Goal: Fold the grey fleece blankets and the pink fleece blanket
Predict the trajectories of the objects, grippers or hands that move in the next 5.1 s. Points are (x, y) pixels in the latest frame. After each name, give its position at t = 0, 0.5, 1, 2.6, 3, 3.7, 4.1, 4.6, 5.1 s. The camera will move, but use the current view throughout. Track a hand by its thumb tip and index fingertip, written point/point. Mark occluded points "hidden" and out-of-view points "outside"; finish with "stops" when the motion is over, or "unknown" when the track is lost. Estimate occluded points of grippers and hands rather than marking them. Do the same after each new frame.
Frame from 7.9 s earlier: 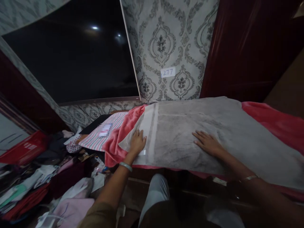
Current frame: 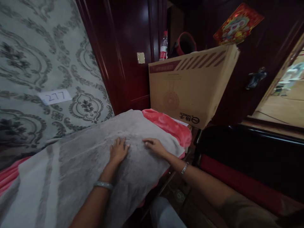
pink fleece blanket: (169, 125) (166, 124) (168, 125) hidden (164, 138) (164, 139) (163, 139) (163, 138) (160, 140)
left hand: (126, 145)/(123, 139) (130, 148)/(127, 141) (129, 148)/(127, 141) (130, 147)/(127, 141) (129, 149)/(127, 143) (129, 152)/(127, 145) (128, 153)/(127, 145) (129, 156)/(128, 146) (129, 156)/(128, 145)
right hand: (147, 144)/(142, 140) (174, 122)/(174, 120) (178, 124)/(180, 124) unknown

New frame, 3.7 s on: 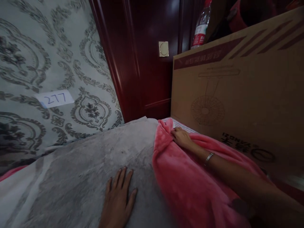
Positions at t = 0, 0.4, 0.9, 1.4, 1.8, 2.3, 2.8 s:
pink fleece blanket: (190, 171) (186, 167) (185, 163) (180, 163) (191, 172) (206, 173) (204, 153)
right hand: (172, 133)/(171, 134) (169, 122)/(171, 126) (172, 113)/(171, 110) (175, 125)/(172, 121) (183, 131)/(180, 131) (166, 147)/(162, 146) (203, 141)/(205, 139)

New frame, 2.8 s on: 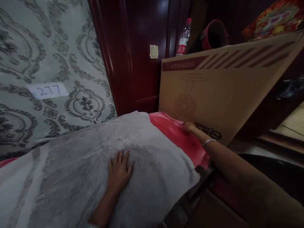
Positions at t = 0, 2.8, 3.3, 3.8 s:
pink fleece blanket: (181, 136) (163, 126) (163, 126) (177, 133)
left hand: (129, 162)/(127, 153) (129, 168)/(128, 155) (130, 169)/(129, 156) (129, 166)/(128, 155)
right hand: (181, 129)/(182, 128) (158, 109)/(156, 103) (161, 107)/(160, 106) unknown

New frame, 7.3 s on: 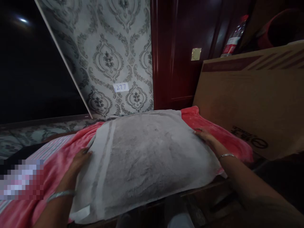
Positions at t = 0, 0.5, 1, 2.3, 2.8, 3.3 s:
grey striped fleece blanket: (147, 157) (147, 155) (146, 157) (147, 157) (149, 157) (157, 154)
right hand: (194, 132)/(192, 130) (190, 131)/(187, 130) (186, 130)/(185, 126) (153, 139)/(153, 134) (176, 134)/(180, 130) (105, 154)/(107, 145)

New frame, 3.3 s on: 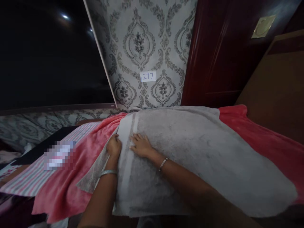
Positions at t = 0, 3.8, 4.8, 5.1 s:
grey striped fleece blanket: (183, 155) (179, 156) (174, 154) (176, 152)
left hand: (117, 139)/(117, 135) (137, 130)/(138, 131) (143, 133)/(139, 134) (144, 142)/(140, 140)
right hand: (129, 145)/(130, 136) (242, 136)/(233, 132) (229, 140)/(221, 133) (233, 136)/(226, 135)

